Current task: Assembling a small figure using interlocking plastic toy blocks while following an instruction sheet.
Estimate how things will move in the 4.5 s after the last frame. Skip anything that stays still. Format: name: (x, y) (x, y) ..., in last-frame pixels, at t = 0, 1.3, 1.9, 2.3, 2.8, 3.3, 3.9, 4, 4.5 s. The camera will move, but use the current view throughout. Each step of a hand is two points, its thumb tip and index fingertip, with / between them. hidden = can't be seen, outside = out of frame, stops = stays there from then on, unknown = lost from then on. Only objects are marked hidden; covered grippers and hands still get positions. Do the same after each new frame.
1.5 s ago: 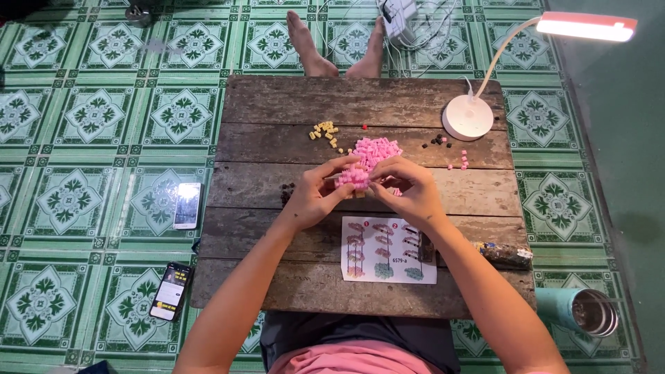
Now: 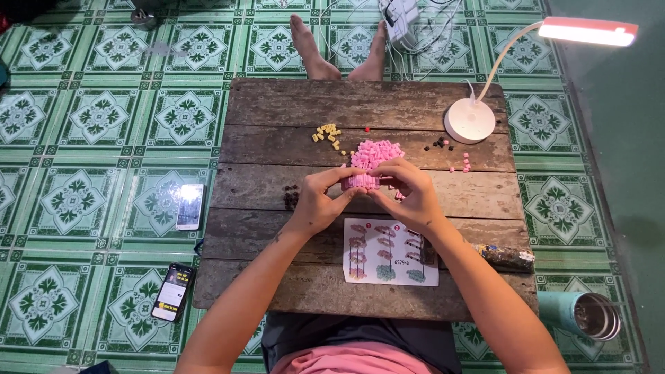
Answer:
pink and yellow block figure: (361, 182) (362, 180) (365, 180) (365, 177) (368, 187) stops
left hand: (366, 186)/(366, 169) (369, 187)/(365, 167) (361, 185)/(360, 165) (361, 181)/(359, 167) (358, 177)/(362, 178) (354, 194)/(369, 168) (362, 192)/(367, 181) (362, 190)/(368, 178) (367, 193)/(370, 182)
right hand: (369, 190)/(370, 175) (369, 190)/(370, 172) (374, 187)/(376, 168) (370, 190)/(377, 153) (371, 196)/(363, 179) (371, 188)/(372, 179) (366, 192)/(369, 181) stops

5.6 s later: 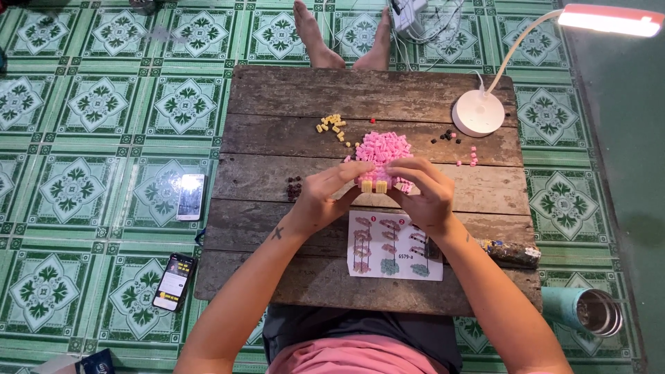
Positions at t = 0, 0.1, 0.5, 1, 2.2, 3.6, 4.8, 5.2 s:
pink and yellow block figure: (374, 180) (373, 180) (370, 184) (374, 176) (284, 143) stops
paper instruction sheet: (394, 246) (394, 246) (394, 246) (394, 246) (394, 246) (376, 244) stops
paint-stained hammer: (490, 251) (490, 251) (490, 251) (490, 251) (468, 250) (462, 246) (453, 247) (453, 247)
left hand: (368, 185)/(374, 169) (369, 186)/(375, 176) (374, 194)/(378, 174) (374, 199)/(372, 154) (344, 230)/(344, 203) (352, 258)/(345, 245) (372, 181)/(379, 179) (373, 176)/(377, 162)
right hand: (376, 180)/(384, 173) (377, 179)/(384, 174) (378, 182)/(377, 180) (378, 177)/(386, 153) (425, 260)/(428, 233) (416, 240)/(422, 214) (396, 157)/(391, 154) (386, 172)/(385, 162)

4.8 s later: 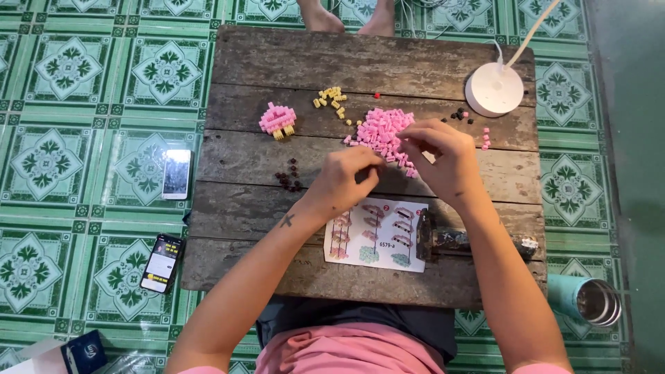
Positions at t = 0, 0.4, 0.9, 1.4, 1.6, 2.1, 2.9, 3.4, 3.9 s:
left hand: (376, 166)/(383, 164) (378, 160)/(383, 146) (383, 152)/(385, 140) (384, 158)/(385, 144) (383, 158)/(385, 144) (382, 158)/(385, 145) (384, 156)/(385, 143) (385, 158)/(389, 147) (377, 148)/(383, 136)
right hand: (404, 141)/(399, 137) (393, 157)/(392, 146) (391, 151)/(390, 143) (393, 154)/(391, 147) (393, 153)/(391, 148) (392, 156)/(390, 149) (393, 152)/(392, 145) (390, 153)/(393, 146) (398, 163)/(393, 156)

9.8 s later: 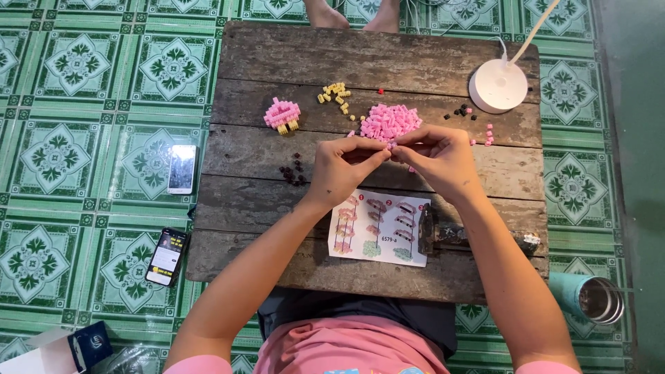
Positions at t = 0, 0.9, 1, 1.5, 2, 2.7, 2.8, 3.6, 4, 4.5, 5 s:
small strip of pink blocks: (391, 146) (390, 147) (390, 147) (391, 147) (391, 147) (381, 140) (374, 159) (364, 234) (359, 235) (363, 232) (361, 229)
left hand: (386, 153)/(388, 141) (385, 153)/(387, 142) (385, 153)/(387, 143) (386, 153)/(387, 142) (386, 153)/(387, 141) (382, 147)/(389, 133) (377, 164)/(384, 152) (360, 240)/(361, 233) (354, 239)/(356, 231) stops
right hand: (394, 151)/(395, 138) (393, 150)/(395, 137) (393, 151)/(395, 137) (393, 151)/(395, 139) (393, 149)/(395, 138) (418, 134)/(416, 127) (417, 155)/(412, 147) (404, 183)/(398, 181) (384, 237)/(376, 229) (377, 231)/(370, 228) (369, 229)/(365, 227)

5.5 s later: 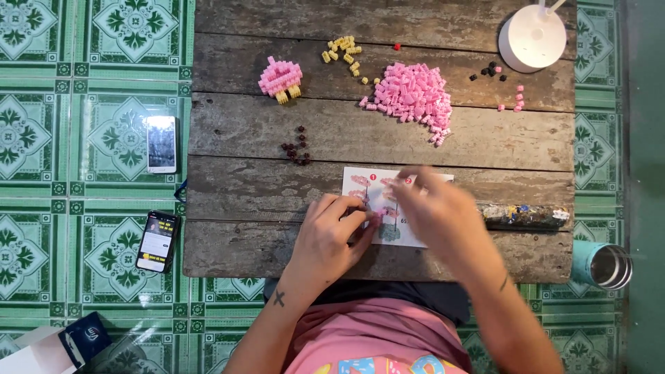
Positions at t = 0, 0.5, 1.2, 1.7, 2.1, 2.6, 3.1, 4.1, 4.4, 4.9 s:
right hand: (403, 190)/(399, 189) (417, 122)/(414, 118) (396, 220)/(393, 218) (394, 215)/(392, 214) (393, 214)/(391, 214) (397, 217)/(389, 215) (428, 133)/(437, 129) (397, 229)/(394, 225) (396, 211)/(391, 212) (397, 212)/(393, 215)

